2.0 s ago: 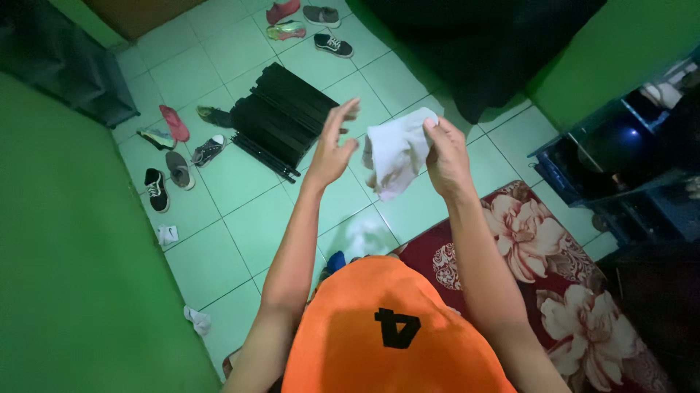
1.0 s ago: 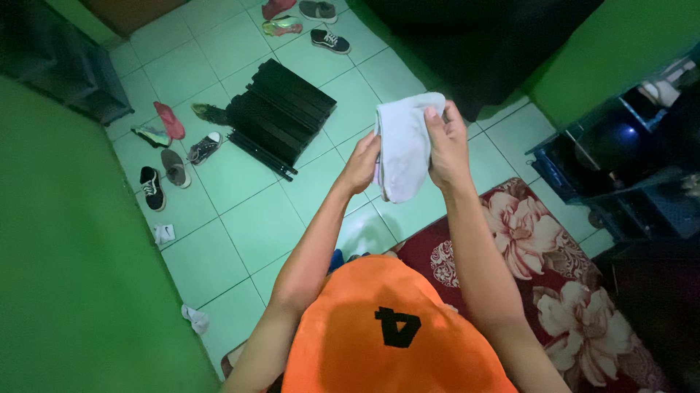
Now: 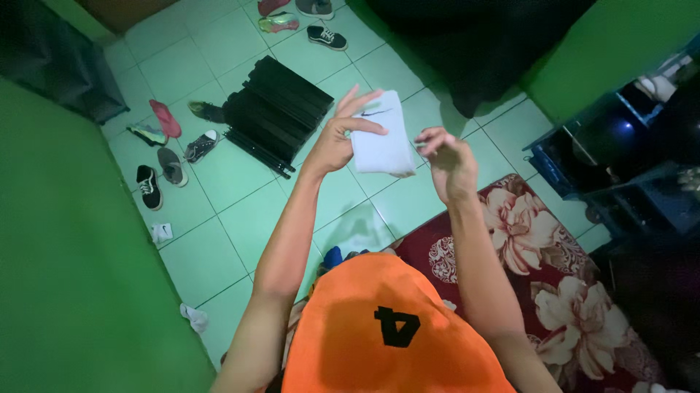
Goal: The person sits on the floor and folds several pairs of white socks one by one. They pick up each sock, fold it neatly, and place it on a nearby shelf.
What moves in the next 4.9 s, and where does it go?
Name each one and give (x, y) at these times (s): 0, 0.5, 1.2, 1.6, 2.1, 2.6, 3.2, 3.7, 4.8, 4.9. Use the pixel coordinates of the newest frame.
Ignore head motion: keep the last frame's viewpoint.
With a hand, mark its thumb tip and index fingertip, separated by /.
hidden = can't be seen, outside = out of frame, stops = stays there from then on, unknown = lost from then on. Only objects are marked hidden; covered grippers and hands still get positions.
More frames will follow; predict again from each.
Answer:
pair of white Nike socks: (382, 135) (393, 134) (391, 132) (392, 134) (393, 136) (395, 141) (401, 143) (395, 151) (410, 136) (421, 130)
left hand: (377, 145)/(386, 134) (373, 143)/(376, 112) (368, 119)/(373, 110) (370, 123)/(388, 116) (387, 135)/(383, 109) (379, 128)/(387, 122) (387, 126)/(396, 122) (386, 131)/(392, 129) (400, 124)/(387, 117) (407, 143)/(392, 126)
right hand: (450, 136)/(430, 151) (408, 130)/(413, 112) (409, 124)/(414, 106) (408, 130)/(412, 107) (410, 134)/(412, 121) (409, 130)/(432, 107) (438, 117)/(429, 104) (424, 122)/(428, 113) (427, 112)/(420, 104) (441, 106)/(431, 97)

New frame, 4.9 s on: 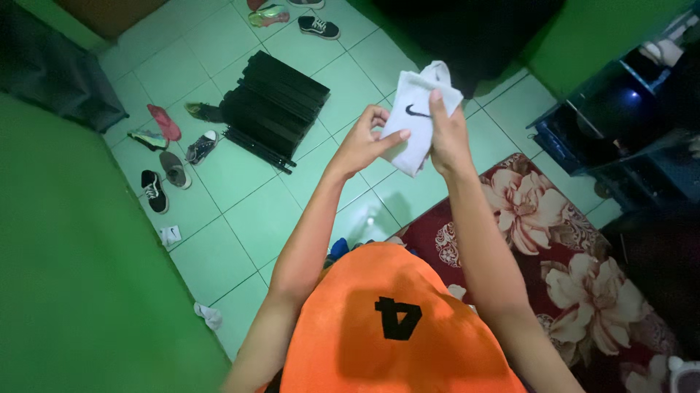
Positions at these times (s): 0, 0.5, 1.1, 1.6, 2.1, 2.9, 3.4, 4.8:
pair of white Nike socks: (418, 119) (427, 107) (424, 102) (423, 104) (431, 94) (431, 105) (428, 105) (412, 98)
left hand: (404, 133)/(388, 117) (404, 142)/(400, 128) (405, 143)/(411, 137) (409, 154)/(412, 151) (420, 153)/(409, 117) (401, 125)/(410, 123) (415, 138)/(414, 129) (395, 78)/(396, 68)
right hand: (437, 93)/(427, 84) (455, 70)/(430, 69) (454, 63)/(436, 56) (453, 62)/(441, 58) (469, 55)/(453, 42) (460, 68)/(437, 62) (469, 67)/(450, 58) (443, 84)/(459, 55)

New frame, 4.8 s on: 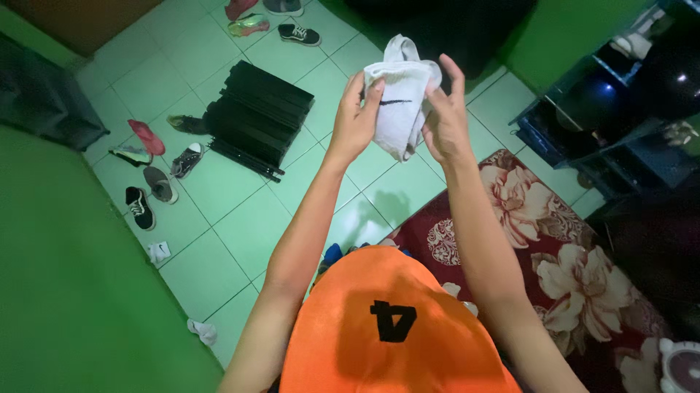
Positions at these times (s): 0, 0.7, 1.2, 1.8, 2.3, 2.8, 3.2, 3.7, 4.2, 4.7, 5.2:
pair of white Nike socks: (399, 103) (398, 102) (385, 76) (384, 104) (385, 134) (386, 135) (384, 138) (400, 132) stops
left hand: (381, 83)/(382, 74) (378, 81)/(385, 73) (361, 49)/(369, 37) (374, 69)/(346, 47) (381, 98)/(348, 64) (375, 105)/(359, 81) (367, 102)/(365, 84) (369, 154)/(388, 98) (376, 120)/(386, 109) (367, 113)/(386, 107) (395, 133)/(396, 117)
right hand: (429, 88)/(444, 59) (419, 97)/(434, 75) (422, 97)/(422, 99) (408, 108)/(391, 110) (409, 104)/(403, 115) (416, 103)/(415, 109) (416, 113)/(421, 97) (431, 104)/(433, 84) (409, 121)/(433, 84) (407, 115)/(436, 84) (418, 122)/(427, 95)

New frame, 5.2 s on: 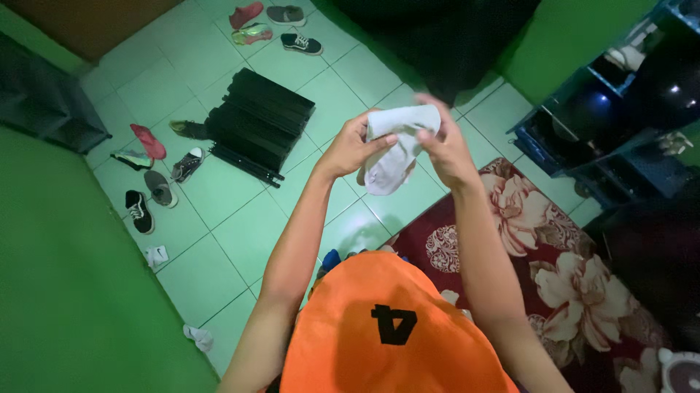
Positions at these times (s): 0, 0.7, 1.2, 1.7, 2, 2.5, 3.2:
pair of white Nike socks: (395, 144) (384, 133) (377, 149) (415, 176) (474, 179) (570, 172) (633, 122)
left hand: (394, 141)/(395, 126) (348, 126)/(388, 131) (360, 152)/(386, 143) (413, 151)/(423, 145) (473, 149)/(468, 147) (556, 195)/(543, 173) (607, 145)/(605, 149)
right hand: (416, 131)/(425, 104) (395, 156)/(388, 137) (412, 143)/(407, 135) (424, 158)/(429, 144) (495, 156)/(490, 145) (616, 152)/(602, 142) (687, 100)/(667, 90)

